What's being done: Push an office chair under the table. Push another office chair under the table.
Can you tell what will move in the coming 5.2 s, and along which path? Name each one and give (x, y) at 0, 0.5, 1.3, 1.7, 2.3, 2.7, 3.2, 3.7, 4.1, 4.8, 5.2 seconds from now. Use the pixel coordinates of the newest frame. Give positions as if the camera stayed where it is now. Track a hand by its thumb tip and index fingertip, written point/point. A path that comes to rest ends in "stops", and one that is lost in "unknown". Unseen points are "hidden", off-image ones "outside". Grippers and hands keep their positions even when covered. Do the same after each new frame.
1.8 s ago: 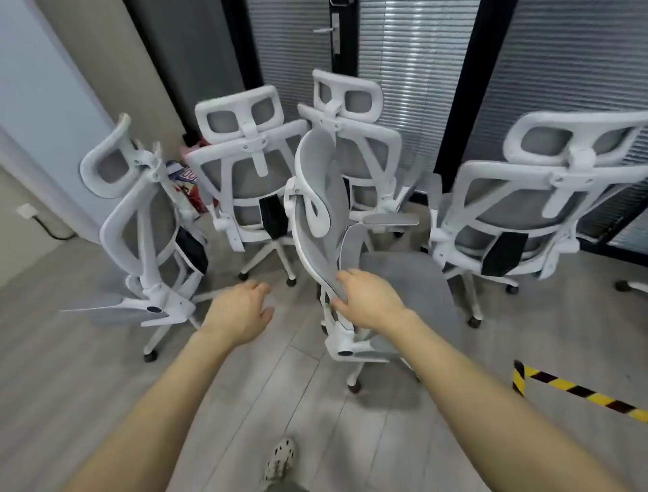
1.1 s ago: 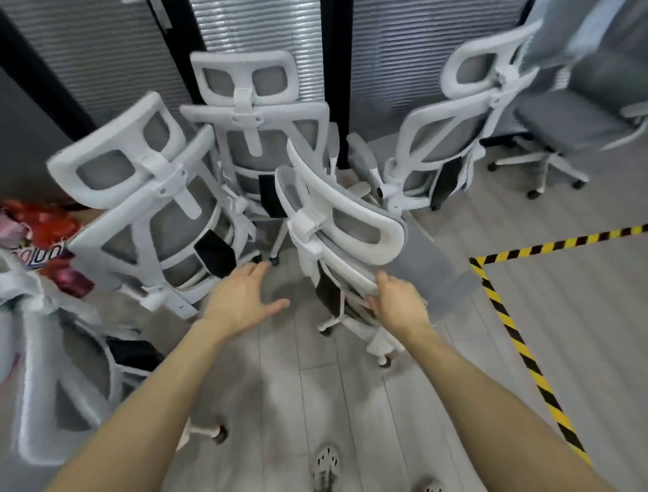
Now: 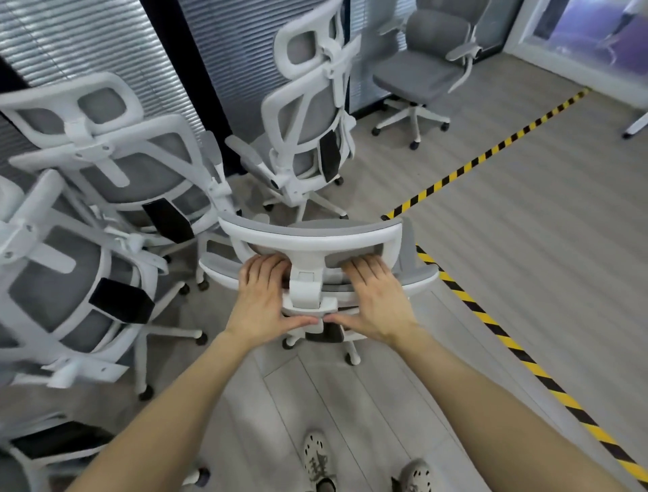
white office chair with gray mesh: (319, 284) (456, 309) outside outside outside outside outside outside hidden outside outside
left hand: (320, 318)/(284, 263) (444, 343)/(426, 278) outside outside outside outside outside outside unknown
right hand: (325, 313)/(348, 264) (463, 347)/(500, 303) outside outside outside outside outside unknown

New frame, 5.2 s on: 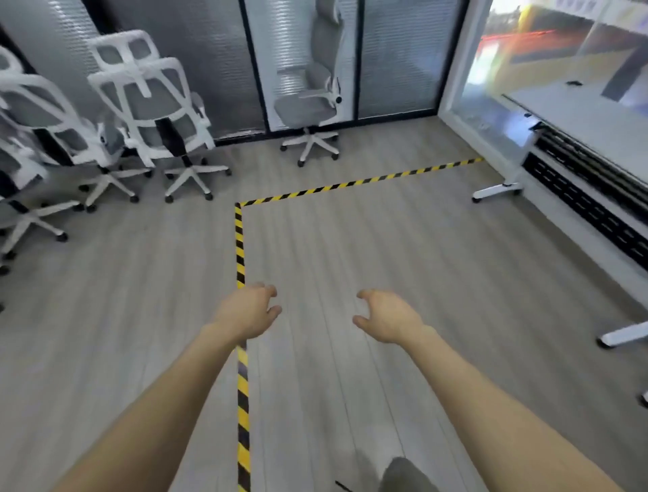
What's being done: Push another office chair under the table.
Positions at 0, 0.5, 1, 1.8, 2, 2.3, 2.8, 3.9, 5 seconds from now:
white office chair with gray mesh: (157, 112) (157, 112) (157, 112) (151, 104) (155, 110) (157, 113) (156, 123) (223, 169) (358, 242)
left hand: (281, 303)/(274, 292) (164, 220)/(158, 217) (118, 153)/(113, 153) (122, 75)/(113, 69) (123, 76)/(112, 70) (123, 81)/(114, 72) (112, 89)/(111, 79) (169, 126)/(186, 113) (315, 187)/(344, 171)
right hand: (355, 316)/(362, 291) (219, 205)/(224, 196) (156, 130)/(160, 126) (127, 72)/(136, 56) (127, 75)/(140, 65) (125, 80)/(139, 66) (113, 88)/(131, 78) (171, 131)/(195, 121) (317, 204)/(355, 196)

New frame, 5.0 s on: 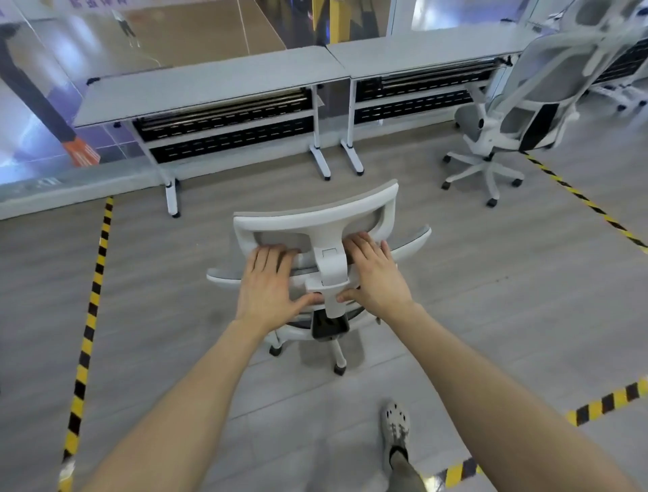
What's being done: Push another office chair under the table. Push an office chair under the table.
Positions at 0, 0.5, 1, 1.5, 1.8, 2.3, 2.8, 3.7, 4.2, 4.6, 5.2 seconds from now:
white office chair with gray mesh: (326, 284) (363, 200) (376, 155) (379, 134) (338, 155) stops
left hand: (324, 292)/(292, 252) (375, 182)/(343, 160) (381, 126)/(361, 111) (384, 108)/(371, 88) (343, 145)/(329, 140) (176, 295)/(154, 304) outside outside outside outside outside
right hand: (335, 298)/(348, 238) (380, 192)/(387, 147) (393, 136)/(397, 102) (402, 105)/(407, 77) (388, 146)/(392, 141) (201, 229)/(192, 224) outside outside outside outside outside

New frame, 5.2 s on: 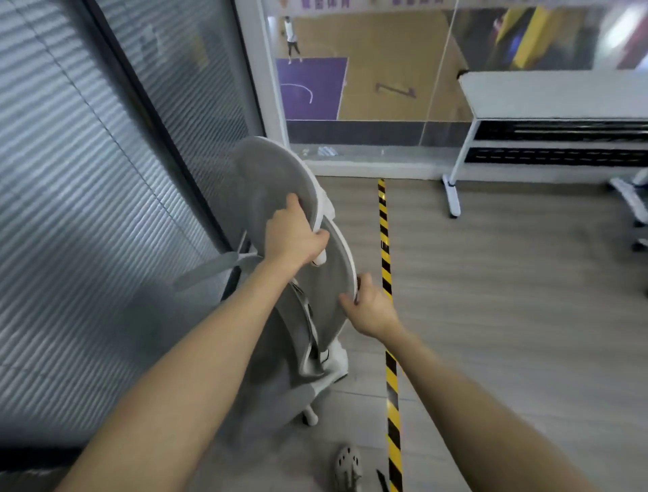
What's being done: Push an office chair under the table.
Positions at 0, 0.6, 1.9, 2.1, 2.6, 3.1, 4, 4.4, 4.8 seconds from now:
white office chair with gray mesh: (294, 299) (388, 374) (527, 485) (576, 463) (641, 334) outside outside outside outside
left hand: (322, 229)/(299, 209) (394, 393)/(416, 372) outside/(542, 434) outside/(600, 409) outside outside outside outside outside
right hand: (344, 294)/(356, 291) (455, 445)/(485, 416) outside outside outside outside outside outside outside

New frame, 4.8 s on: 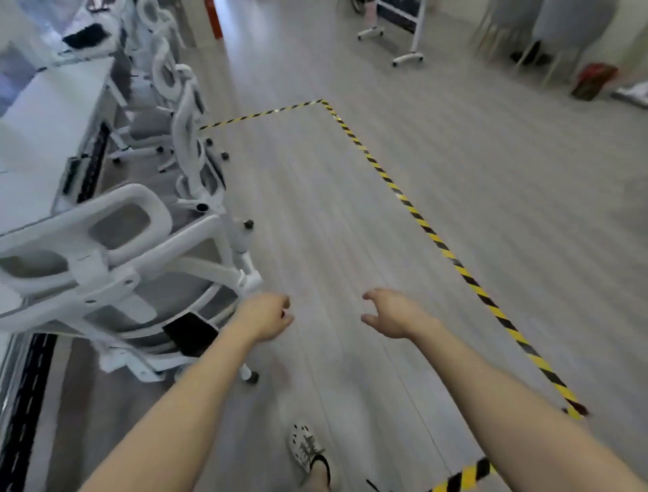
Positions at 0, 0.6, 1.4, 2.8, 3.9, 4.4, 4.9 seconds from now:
left hand: (294, 313)/(285, 310) (647, 411)/(628, 387) outside outside outside outside outside
right hand: (362, 314)/(366, 294) outside outside outside outside outside outside

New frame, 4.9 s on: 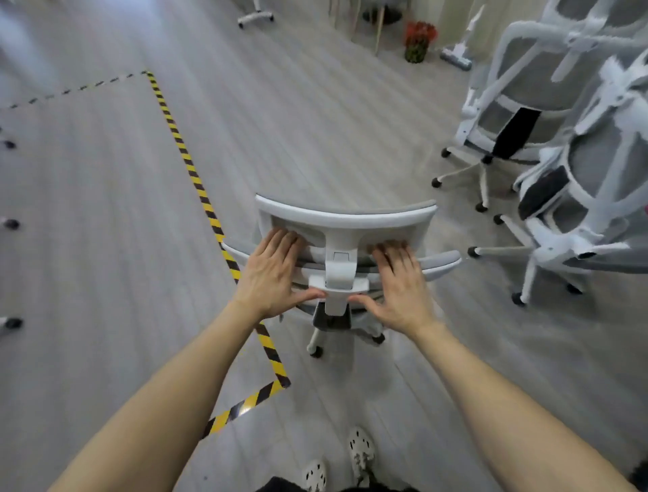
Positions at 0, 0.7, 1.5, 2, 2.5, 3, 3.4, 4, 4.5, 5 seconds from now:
white office chair with gray mesh: (338, 282) (110, 222) outside outside outside outside outside outside outside hidden
left hand: (326, 293)/(296, 241) (133, 246)/(90, 229) outside outside outside outside outside outside outside (124, 33)/(139, 31)
right hand: (349, 292)/(377, 250) (150, 235)/(159, 192) outside/(4, 124) outside outside outside outside outside (63, 16)/(79, 18) (118, 53)/(130, 60)

